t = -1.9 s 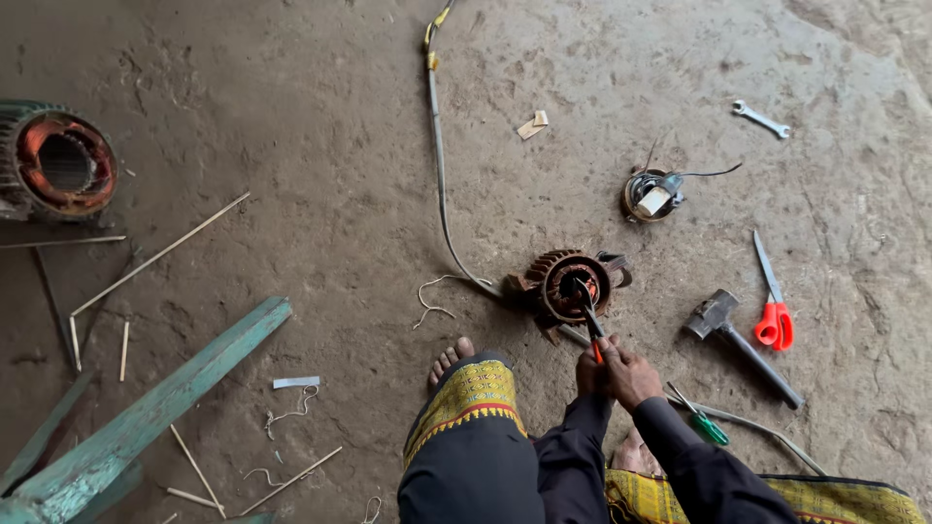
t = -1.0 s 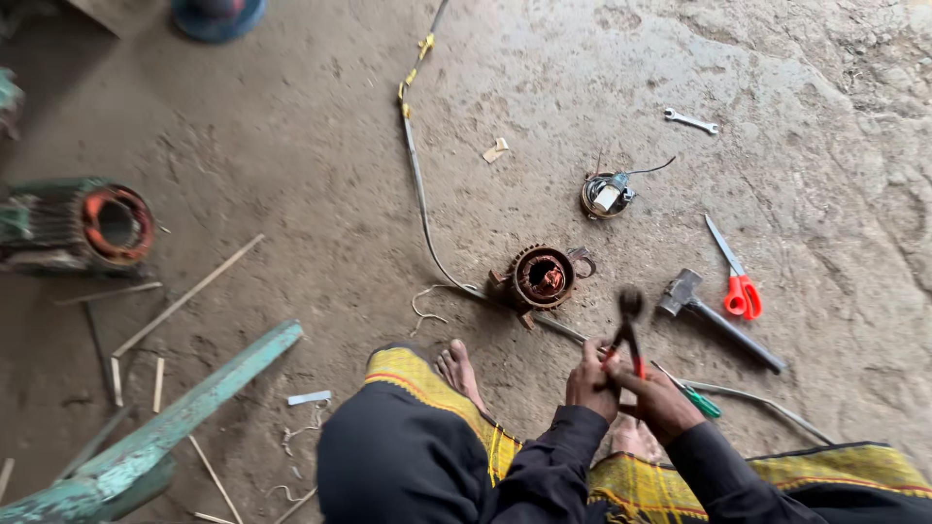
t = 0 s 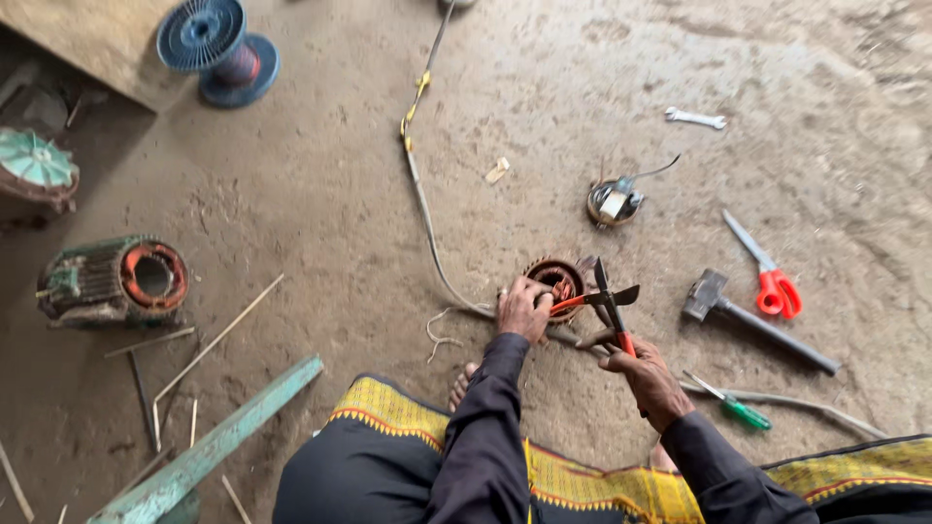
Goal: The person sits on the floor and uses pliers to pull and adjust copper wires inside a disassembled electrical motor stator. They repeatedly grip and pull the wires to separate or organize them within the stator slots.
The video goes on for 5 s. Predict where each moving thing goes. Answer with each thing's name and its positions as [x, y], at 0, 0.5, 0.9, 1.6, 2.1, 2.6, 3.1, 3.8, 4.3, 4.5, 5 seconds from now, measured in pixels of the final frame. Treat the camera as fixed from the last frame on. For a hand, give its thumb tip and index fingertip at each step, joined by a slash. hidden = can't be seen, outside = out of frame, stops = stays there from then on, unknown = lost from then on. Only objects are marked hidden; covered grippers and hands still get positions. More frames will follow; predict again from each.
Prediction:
orange-handled cutting pliers: [607, 307] [638, 260] [645, 252] hidden hidden hidden [548, 207] [436, 264] [428, 267] [431, 270] [426, 294]
red-handled cutting pliers: hidden hidden hidden hidden hidden outside outside outside outside outside [560, 358]
small brown motor stator with copper windings: [553, 290] [562, 296] [562, 296] [552, 270] [537, 267] [548, 261] [547, 270] stops
left hand: [551, 291]/[551, 288] [576, 307]/[608, 321] [598, 321]/[635, 322] [548, 263]/[541, 253] [560, 268]/[567, 256] [551, 269]/[559, 253] [439, 322]/[444, 295] [391, 278]/[405, 262] [398, 269]/[423, 258] [380, 263]/[405, 247] [527, 302]/[523, 301]
right hand: [604, 362]/[590, 347] [659, 337]/[642, 319] [658, 342]/[646, 325] [560, 252]/[548, 238] [578, 246]/[569, 231] [567, 225]/[553, 212] [538, 258]/[520, 269] [390, 276]/[429, 251] outside outside [623, 287]/[596, 308]

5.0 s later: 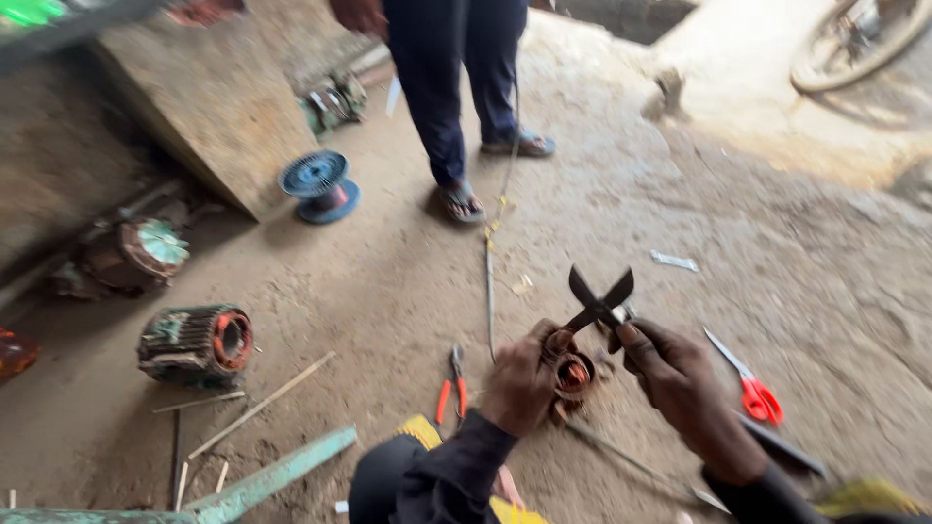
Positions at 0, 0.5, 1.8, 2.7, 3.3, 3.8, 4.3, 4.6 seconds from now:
red-handled cutting pliers: [599, 311] [613, 346] [620, 391] [633, 390] [647, 392] [641, 346] stops
left hand: [567, 334]/[561, 342] [561, 375]/[605, 394] [569, 395]/[566, 393] [567, 394]/[563, 390] [575, 400]/[564, 392] [578, 400]/[563, 397] [570, 397]/[561, 395] [568, 397]/[559, 396]
right hand: [628, 328]/[611, 349] [637, 398]/[616, 386] [623, 467]/[607, 460] [629, 464]/[617, 456] [633, 444]/[652, 429] [588, 402]/[582, 375] [578, 404]/[579, 382] [578, 400]/[579, 386]

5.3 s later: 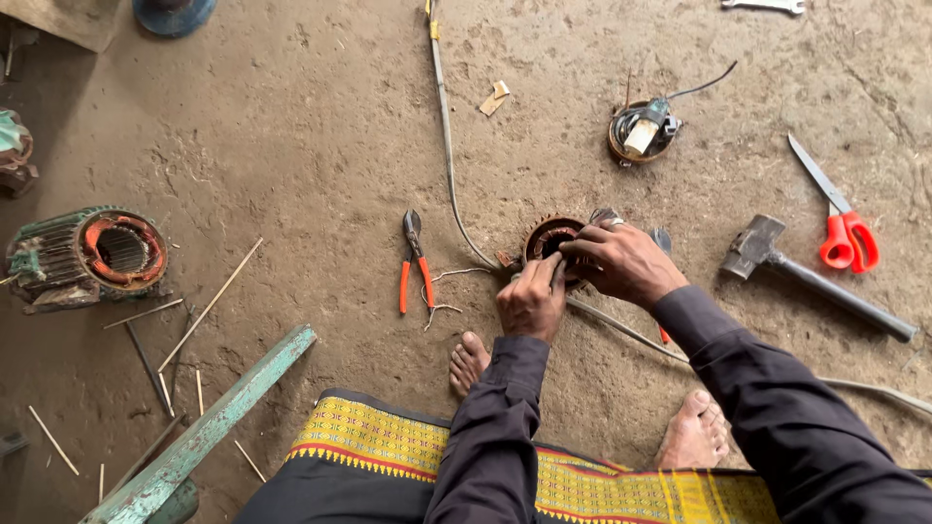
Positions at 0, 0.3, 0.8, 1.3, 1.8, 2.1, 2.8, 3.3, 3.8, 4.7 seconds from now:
red-handled cutting pliers: [663, 250] [663, 250] [663, 250] [663, 250] [663, 250] [663, 250] [663, 250] [668, 289] [652, 363] [587, 324]
right hand: [577, 269]/[563, 245] [567, 254]/[568, 248] [582, 229]/[590, 218] [570, 265]/[572, 257] [567, 263]/[568, 266] [569, 265]/[567, 263] [613, 274]/[629, 275] [671, 304]/[692, 297] [666, 340]/[649, 323] [636, 315]/[616, 304]

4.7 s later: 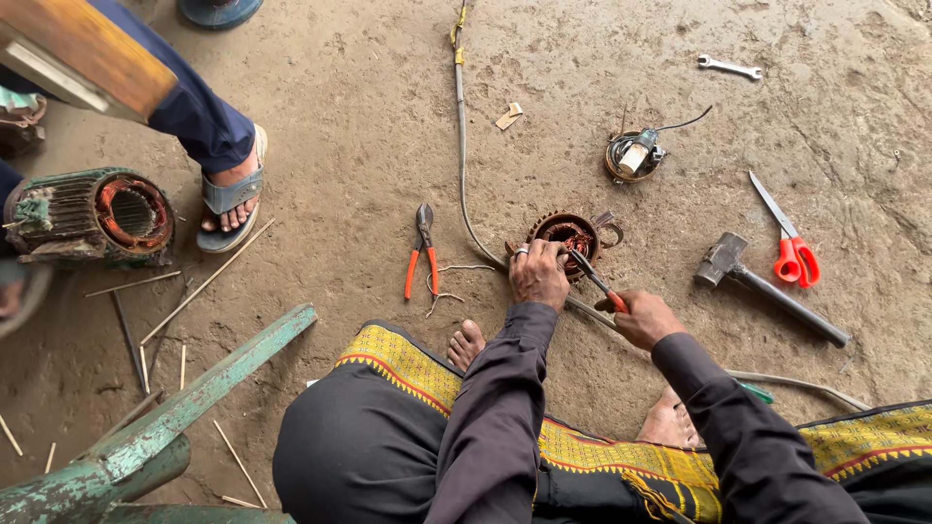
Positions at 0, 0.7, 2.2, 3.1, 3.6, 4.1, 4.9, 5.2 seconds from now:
right hand: [620, 314]/[601, 305] [626, 312]/[608, 309] [626, 287]/[632, 276] [587, 309]/[606, 311] [608, 311]/[619, 310] [634, 297]/[622, 269] [613, 310]/[615, 287] [613, 301]/[616, 294]

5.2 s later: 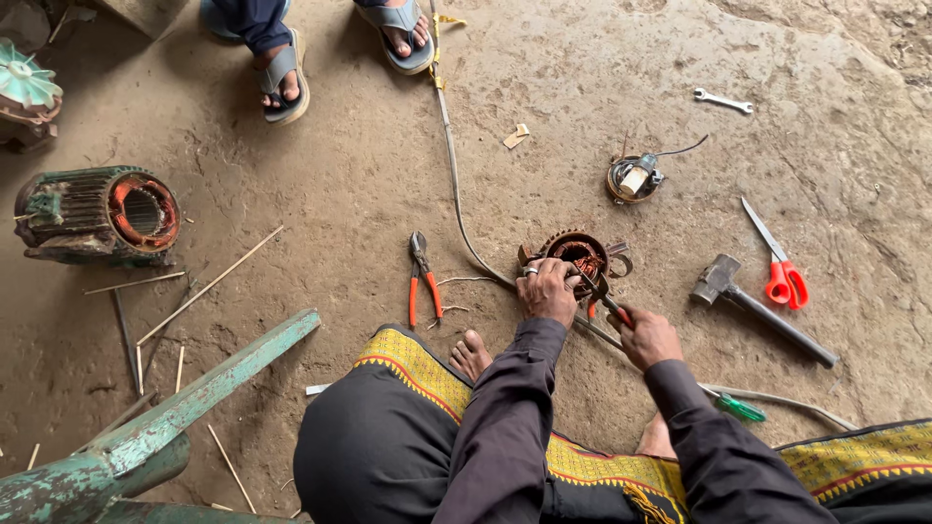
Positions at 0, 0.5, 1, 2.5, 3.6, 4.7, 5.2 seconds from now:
red-handled cutting pliers: [603, 298] [592, 302] [595, 302] hidden hidden [587, 283] [618, 298]
left hand: [579, 277]/[570, 269] [574, 279]/[567, 271] [570, 281]/[561, 272] [565, 226]/[548, 217] unknown
right hand: [612, 317]/[615, 311] [594, 318]/[596, 316] [601, 322]/[603, 335] unknown

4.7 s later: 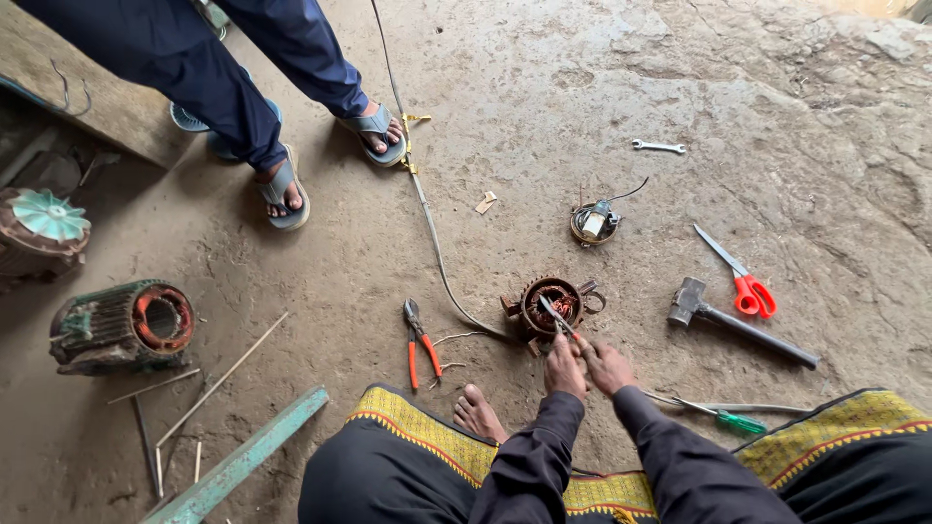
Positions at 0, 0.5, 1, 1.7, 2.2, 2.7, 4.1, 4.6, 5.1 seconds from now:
red-handled cutting pliers: [565, 327] [596, 337] [575, 344] [570, 334] [567, 323] [571, 332] [559, 308] [566, 311] [573, 313]
left hand: [558, 329]/[580, 352] [576, 362]/[583, 367] [584, 357]/[601, 353] [579, 357]/[583, 341] [563, 316]/[575, 331] [573, 319]/[581, 346] [595, 284]/[598, 296] unknown
right hand: [574, 337]/[574, 326] [614, 352]/[612, 372] [578, 360]/[581, 363] [570, 343]/[579, 341] [569, 329]/[581, 336] [563, 344]/[567, 362] unknown

